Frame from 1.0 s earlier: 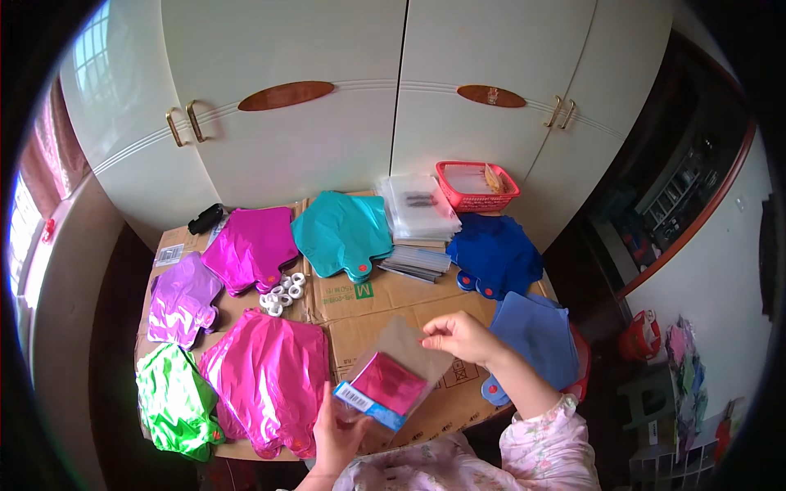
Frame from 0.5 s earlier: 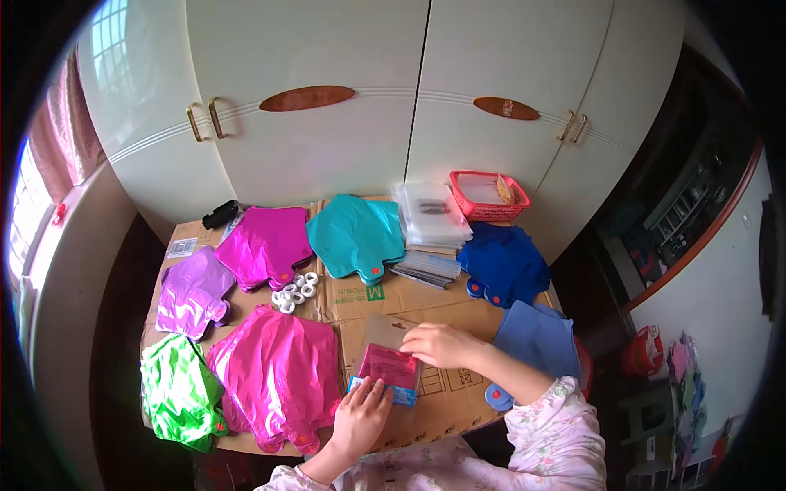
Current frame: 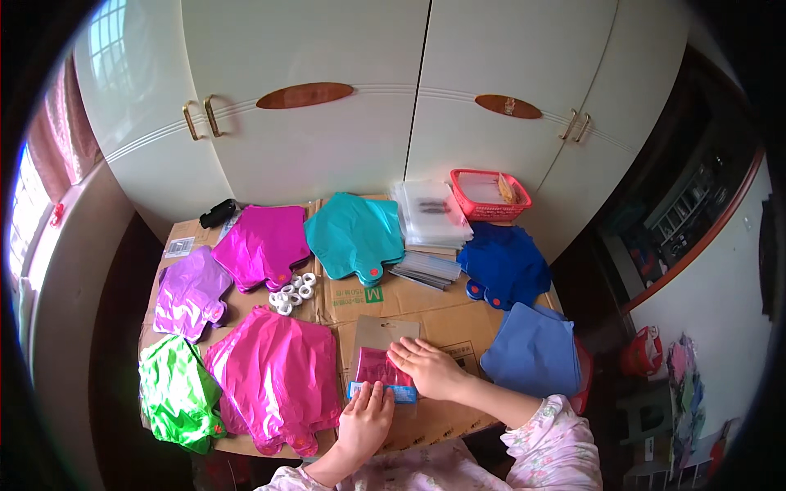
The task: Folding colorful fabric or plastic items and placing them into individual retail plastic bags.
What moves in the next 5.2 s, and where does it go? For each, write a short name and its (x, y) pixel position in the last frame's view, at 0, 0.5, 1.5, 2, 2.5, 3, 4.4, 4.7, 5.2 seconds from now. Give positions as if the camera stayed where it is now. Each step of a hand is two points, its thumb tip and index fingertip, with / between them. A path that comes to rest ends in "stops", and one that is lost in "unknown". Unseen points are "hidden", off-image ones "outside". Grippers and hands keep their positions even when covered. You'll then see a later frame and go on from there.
thin clear plastic straw: hidden hidden hidden (410, 406) (406, 407) (418, 387) (409, 354) stops
left hand: (384, 410)/(388, 391) (383, 408)/(387, 390) (380, 399)/(382, 386) (377, 404)/(381, 392) (379, 403)/(380, 395) (384, 408)/(383, 402) (418, 419)/(416, 412) (414, 411)/(413, 405) (400, 418)/(401, 412)
right hand: (405, 370)/(391, 351) (358, 362)/(343, 340) (435, 353)/(437, 347) (422, 428)/(419, 418) (411, 428)/(407, 423) (418, 432)/(417, 412) (431, 396)/(413, 384) (433, 395)/(414, 384) (424, 408)/(413, 390)

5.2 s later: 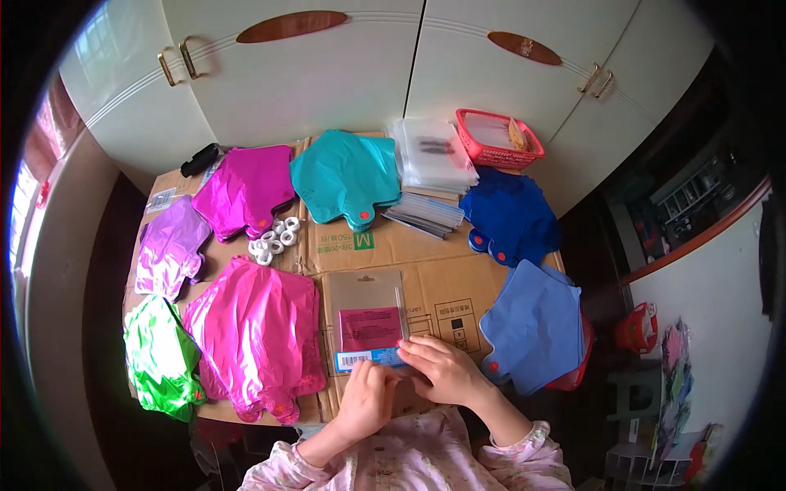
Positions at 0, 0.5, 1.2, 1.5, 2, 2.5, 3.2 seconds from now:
clear retail bag with folded pink balloon: (368, 322) (369, 323) (370, 324) (370, 323) (386, 352) (554, 364) hidden
thin clear plastic straw: (400, 314) (401, 314) (401, 314) (401, 313) (429, 341) hidden hidden
left hand: (389, 383)/(390, 378) (320, 398)/(307, 384) (348, 362)/(337, 359) (354, 360)/(330, 347) (354, 384)/(360, 383) (390, 434)/(398, 440) (297, 430)/(308, 429)
right hand: (416, 374)/(404, 352) (407, 370)/(407, 358) (403, 360)/(404, 350) (404, 353)/(416, 322) (427, 387)/(419, 384) (554, 398)/(554, 386) (577, 334)/(576, 325)

